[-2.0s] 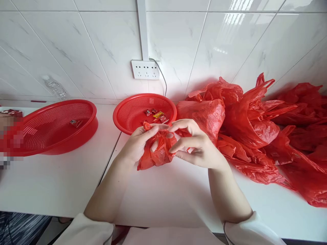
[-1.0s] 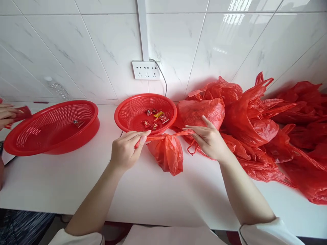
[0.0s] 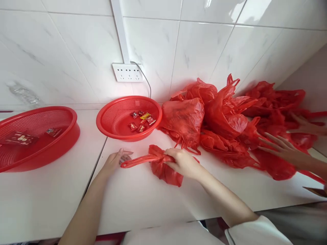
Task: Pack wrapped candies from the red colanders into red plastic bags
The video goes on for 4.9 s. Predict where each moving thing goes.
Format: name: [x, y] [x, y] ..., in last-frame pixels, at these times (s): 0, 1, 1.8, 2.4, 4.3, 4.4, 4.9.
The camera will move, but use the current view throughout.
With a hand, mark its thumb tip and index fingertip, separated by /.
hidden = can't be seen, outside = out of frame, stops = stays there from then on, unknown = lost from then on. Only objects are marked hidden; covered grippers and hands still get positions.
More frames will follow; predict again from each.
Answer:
small filled red plastic bag: [167, 167] [262, 134] hidden hidden hidden hidden hidden
large thin red plastic bag: [226, 148] [226, 148] [213, 147] [175, 116] hidden hidden hidden
long crumpled red plastic bag: hidden hidden hidden [181, 133] [146, 187] [146, 187] [225, 135]
small crumpled red plastic bag: hidden hidden hidden [185, 142] [200, 163] stops
left hand: [125, 149]/[133, 154] [129, 150]/[133, 153] [130, 151]/[134, 153] [166, 156]/[166, 137] unknown
right hand: [167, 161]/[167, 162] [270, 127]/[273, 123] [222, 153]/[222, 147] [188, 143]/[193, 130] [157, 184]/[153, 175] [159, 180]/[156, 179] [224, 145]/[225, 137]

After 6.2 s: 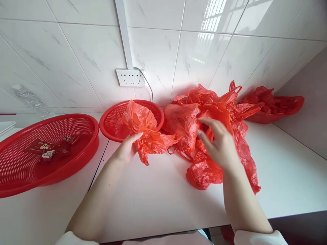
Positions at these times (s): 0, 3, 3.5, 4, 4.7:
red plastic bag: [146, 133] [150, 174] stops
red plastic colander: [123, 120] [123, 120] [132, 117] [137, 113] [137, 114]
yellow wrapped candy: [148, 120] [148, 120] [150, 112] [149, 130] [150, 131]
red and white wrapped candy: hidden hidden [153, 121] [156, 128] [159, 140]
left hand: [143, 132]/[149, 127] [127, 138]/[136, 144] [129, 148]/[132, 143] [130, 151]/[135, 147] [132, 152]/[134, 151]
right hand: [200, 133]/[199, 119] [156, 206]/[131, 200] unknown

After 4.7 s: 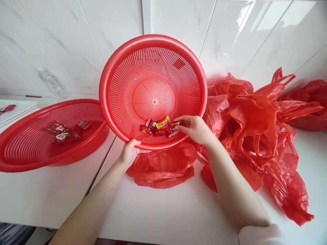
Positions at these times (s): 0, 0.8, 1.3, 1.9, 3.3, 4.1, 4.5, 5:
red plastic colander: [153, 94] [155, 98] [147, 91] [154, 94] [156, 95] [147, 93] [163, 91] [154, 89]
yellow wrapped candy: [163, 122] [166, 121] [159, 119] [163, 121] [164, 125] [158, 127] [161, 130] [158, 128]
dark brown wrapped candy: [174, 125] [165, 177] stops
red and white wrapped candy: [173, 132] [164, 130] [167, 130] [159, 169] [159, 169] [159, 169] [159, 169] hidden
red patterned wrapped candy: hidden hidden [166, 122] [171, 126] [170, 166] stops
orange-red wrapped candy: hidden hidden hidden hidden hidden [165, 130] [169, 130] [156, 182]
left hand: [142, 141]/[145, 142] [143, 142]/[146, 143] [139, 139]/[143, 138] [142, 142]/[147, 143] [148, 146]/[154, 141] [143, 142]/[147, 140] [147, 146]/[149, 146] [144, 143]/[148, 140]
right hand: [175, 127]/[173, 122] [164, 131]/[161, 128] [166, 133]/[164, 127] [169, 131]/[171, 122] [154, 147]/[148, 136] [168, 132]/[164, 136] [169, 135]/[164, 124] [165, 138]/[161, 138]

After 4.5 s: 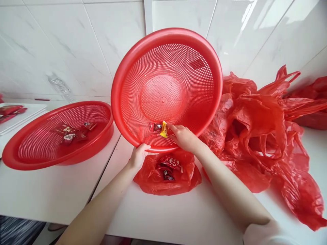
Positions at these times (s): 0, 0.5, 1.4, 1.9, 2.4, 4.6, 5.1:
red plastic colander: [166, 91] [156, 90] [154, 99] [161, 95] [168, 88] outside [58, 138]
yellow wrapped candy: [164, 129] [160, 128] [163, 162] [150, 177] stops
orange-red wrapped candy: [171, 129] [160, 178] [160, 178] [160, 178] [160, 178] hidden hidden
dark red wrapped candy: [156, 127] [153, 126] [155, 131] [161, 139] [162, 141] hidden hidden
left hand: [150, 145]/[152, 145] [147, 142]/[151, 139] [147, 142]/[153, 139] [150, 144]/[155, 142] [150, 145]/[153, 145] unknown
right hand: [172, 135]/[167, 124] [168, 137]/[164, 137] [162, 137]/[159, 140] [168, 139]/[161, 139] [164, 146]/[159, 138] [89, 177]/[99, 155] [89, 151]/[97, 132]

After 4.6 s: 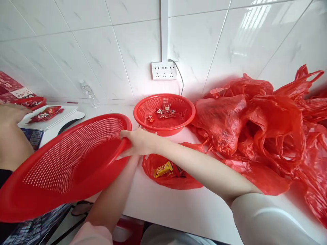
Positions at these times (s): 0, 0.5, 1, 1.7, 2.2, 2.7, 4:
red plastic bag: [171, 173] [171, 173] [171, 173] [180, 157] [204, 126] [187, 139] [184, 145]
red plastic colander: [69, 163] [94, 129] [93, 121] stops
right hand: [118, 159]/[124, 143] [113, 142]/[118, 127] [151, 164]/[143, 159] [202, 133]/[199, 135] [234, 94]/[223, 87] [192, 119]/[185, 121] [190, 114]/[182, 114]

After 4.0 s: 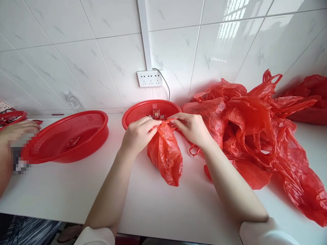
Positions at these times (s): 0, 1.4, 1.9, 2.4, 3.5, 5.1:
red plastic bag: [166, 154] [203, 165] [297, 170] outside hidden hidden
large thin red plastic bag: [251, 125] [251, 125] [251, 125] [251, 125] [170, 147] [179, 175]
left hand: [155, 125]/[162, 125] [144, 152]/[143, 153] [146, 156]/[146, 156] [147, 155]/[147, 157] [173, 166]/[162, 174] [165, 175]/[171, 172]
right hand: [173, 121]/[166, 122] [212, 150]/[204, 149] unknown

